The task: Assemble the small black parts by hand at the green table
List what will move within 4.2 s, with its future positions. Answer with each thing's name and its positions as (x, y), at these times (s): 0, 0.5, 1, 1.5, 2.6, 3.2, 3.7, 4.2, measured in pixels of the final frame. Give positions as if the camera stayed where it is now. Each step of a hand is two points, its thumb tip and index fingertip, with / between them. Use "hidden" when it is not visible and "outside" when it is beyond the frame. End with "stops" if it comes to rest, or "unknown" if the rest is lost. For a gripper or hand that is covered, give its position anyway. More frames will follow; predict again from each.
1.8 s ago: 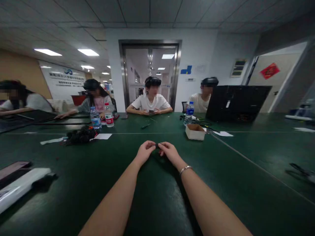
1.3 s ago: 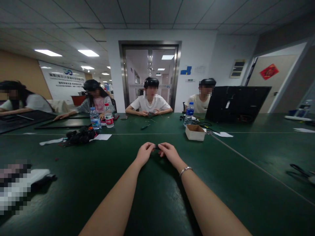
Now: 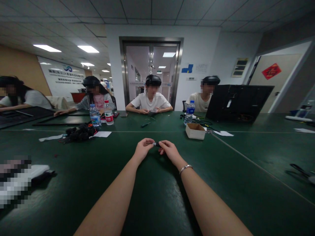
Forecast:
small black USB part with silver plug: (157, 144) (158, 145) (158, 144) (159, 144) (165, 148) hidden hidden hidden
left hand: (154, 145)/(153, 142) (151, 139)/(152, 147) (153, 140)/(153, 148) (155, 143)/(155, 143) (154, 147)/(151, 151) (58, 175)/(61, 169) (58, 173)/(63, 169) unknown
right hand: (159, 142)/(158, 144) (157, 147)/(158, 143) (158, 148)/(158, 143) (159, 148)/(160, 143) (166, 148)/(165, 150) (231, 160)/(232, 165) (233, 161)/(234, 163) (233, 160)/(236, 163)

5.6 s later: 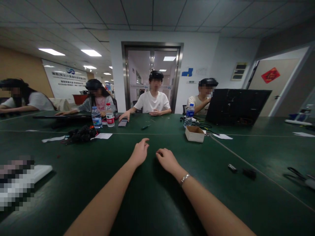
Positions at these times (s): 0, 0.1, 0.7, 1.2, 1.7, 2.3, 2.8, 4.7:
left hand: (146, 146)/(148, 141) (150, 143)/(152, 139) (151, 143)/(155, 144) (156, 145)/(158, 146) (158, 146)/(161, 147) (159, 147)/(162, 148) (157, 146)/(160, 147) (156, 144)/(157, 144)
right hand: (158, 153)/(157, 155) (155, 152)/(153, 154) (153, 152)/(155, 154) (170, 146)/(172, 143) (204, 143)/(206, 138) (233, 162)/(228, 161) (171, 153)/(172, 149) (222, 148)/(221, 147)

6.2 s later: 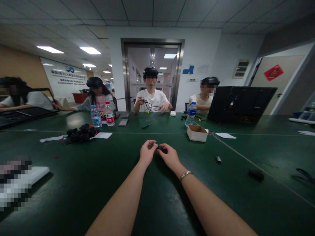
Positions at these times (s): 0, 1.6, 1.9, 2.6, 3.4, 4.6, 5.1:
small black USB part with silver plug: (219, 159) (269, 179) (272, 181) stops
left hand: (157, 145)/(156, 142) (158, 147)/(156, 143) (158, 147)/(157, 142) (158, 144)/(158, 142) (158, 144)/(157, 142) (198, 208)/(211, 191) unknown
right hand: (158, 150)/(158, 148) (263, 178)/(267, 174) unknown

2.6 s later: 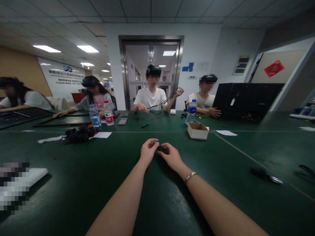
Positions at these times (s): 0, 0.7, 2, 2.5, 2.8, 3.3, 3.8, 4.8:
left hand: (159, 143)/(158, 141) (159, 143)/(157, 141) (204, 214)/(218, 196) unknown

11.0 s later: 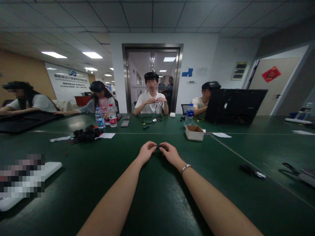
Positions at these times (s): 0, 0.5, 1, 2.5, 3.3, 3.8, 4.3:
left hand: (157, 147)/(156, 146) (156, 144)/(156, 146) (156, 143)/(155, 145) (155, 142)/(155, 150) (156, 141)/(157, 140) (127, 141)/(129, 144) (81, 166)/(79, 162)
right hand: (160, 148)/(159, 145) (161, 148)/(159, 145) (161, 148)/(159, 144) (161, 148)/(159, 145) (161, 145)/(160, 143) (185, 146)/(184, 140) (233, 166)/(229, 161)

